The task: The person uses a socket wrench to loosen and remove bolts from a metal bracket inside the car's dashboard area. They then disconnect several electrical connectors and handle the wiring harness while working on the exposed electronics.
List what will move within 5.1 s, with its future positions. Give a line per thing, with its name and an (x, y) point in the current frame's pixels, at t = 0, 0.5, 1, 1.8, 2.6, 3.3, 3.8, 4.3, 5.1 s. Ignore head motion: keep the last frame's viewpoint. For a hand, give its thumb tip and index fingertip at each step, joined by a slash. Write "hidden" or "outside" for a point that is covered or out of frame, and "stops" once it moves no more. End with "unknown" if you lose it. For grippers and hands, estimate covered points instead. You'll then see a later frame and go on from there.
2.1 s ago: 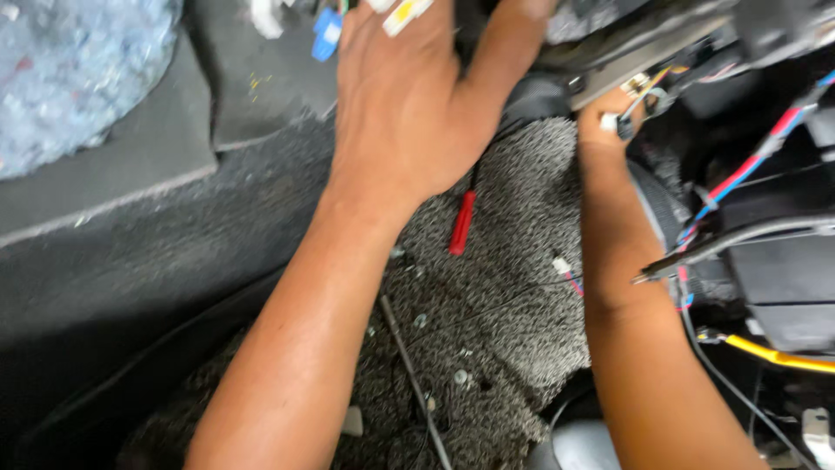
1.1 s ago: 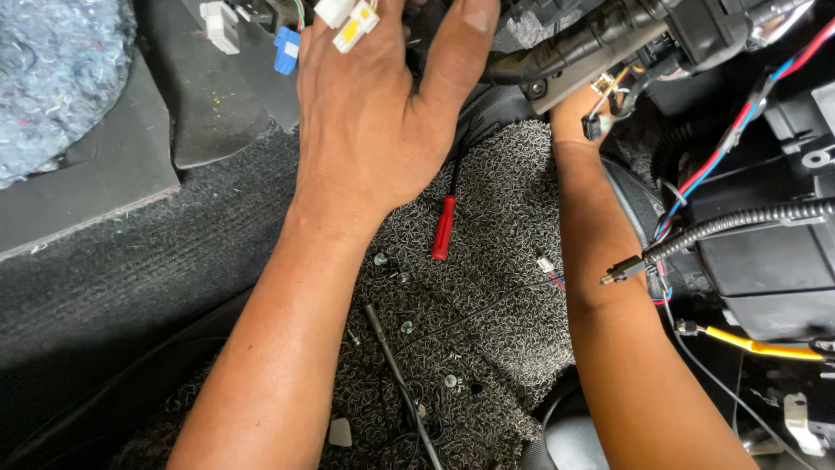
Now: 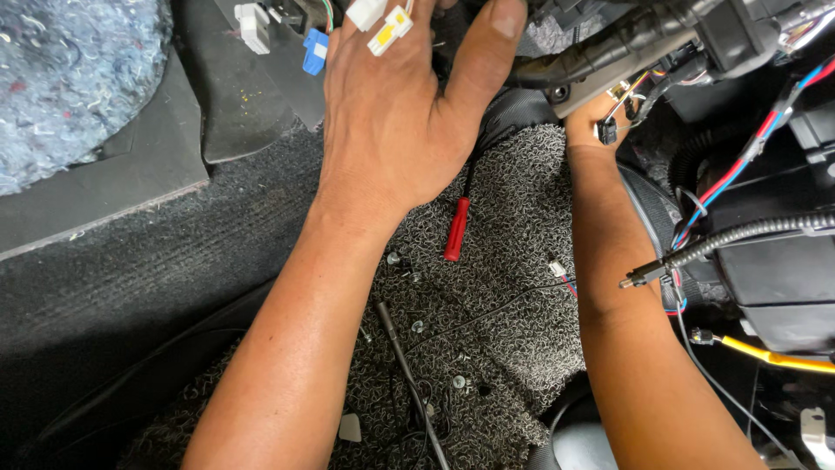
metal T-handle socket wrench: (417, 398) (417, 398) (417, 398) (417, 398) (417, 398) (437, 431) (584, 244) (562, 202) (557, 212)
right hand: (580, 78)/(585, 75) (582, 88)/(595, 82) (577, 83)/(584, 82) (570, 83)/(582, 78) (526, 196)/(529, 190) (448, 440)/(452, 439) (560, 224)/(552, 238) (576, 151)/(572, 156) (578, 151)/(586, 149)

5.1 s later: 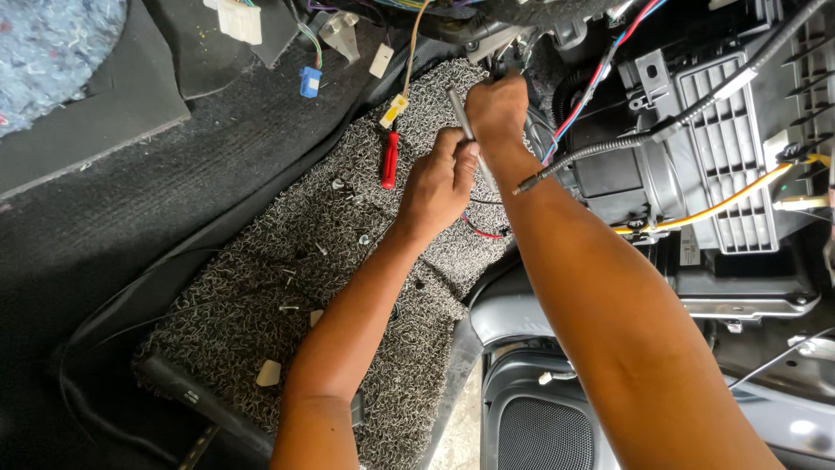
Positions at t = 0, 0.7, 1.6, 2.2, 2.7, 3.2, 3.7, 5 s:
metal T-handle socket wrench: (471, 137) (457, 127) (448, 69) (459, 98) (439, 74) (443, 58) (460, 76) (427, 161)
wiring harness branch with black and white connectors: (511, 55) (511, 55) (535, 66) (550, 72) (550, 69) (548, 65) (548, 67) (522, 62)
left hand: (479, 141)/(469, 134) (462, 110)/(458, 108) (421, 56)/(450, 94) (473, 94)/(461, 85) (468, 28)/(472, 46) (474, 39)/(470, 37) (474, 64)/(473, 51) (543, 84)/(500, 39)
right hand: (489, 81)/(496, 79) (475, 76)/(472, 82) (456, 39)/(448, 57) (531, 66)/(593, 45) (531, 64)/(567, 51) (530, 61)/(564, 52) (529, 63)/(565, 54) (642, 134)/(681, 68)

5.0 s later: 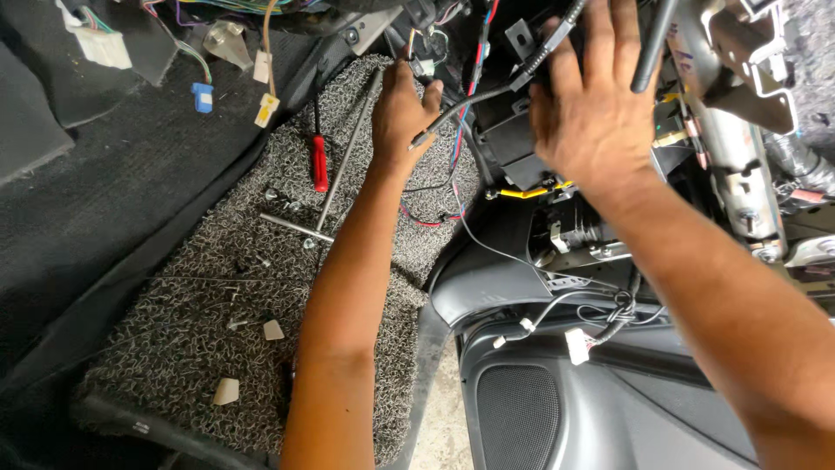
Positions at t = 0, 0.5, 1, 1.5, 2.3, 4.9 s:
wiring harness branch with black and white connectors: (424, 50) (425, 50) (403, 22) (411, 15) hidden hidden
left hand: (448, 68)/(401, 31) (468, 53)/(410, 6) outside outside outside unknown
right hand: (539, 100)/(556, 35) (518, 91)/(534, 20) (499, 97)/(514, 40) (506, 92)/(530, 22) (522, 86)/(540, 28) (500, 81)/(526, 20)

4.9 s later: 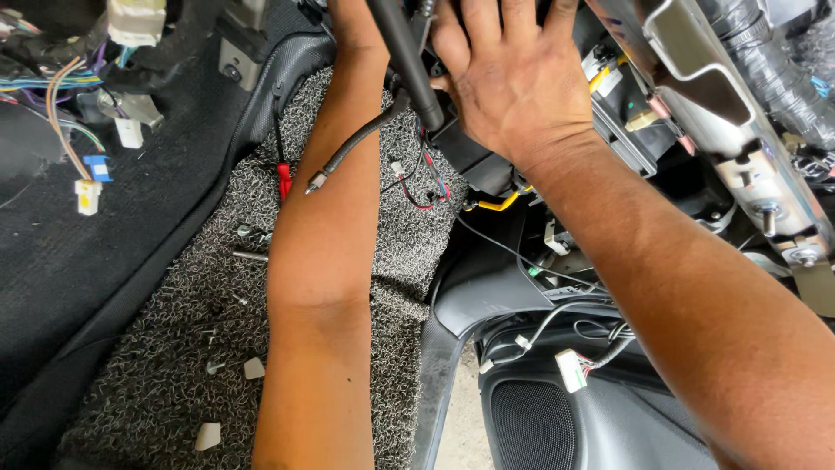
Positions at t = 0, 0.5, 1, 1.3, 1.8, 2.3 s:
right hand: (442, 77)/(454, 2) (449, 74)/outside (452, 83)/(457, 0) (464, 73)/outside (494, 70)/outside (479, 70)/outside

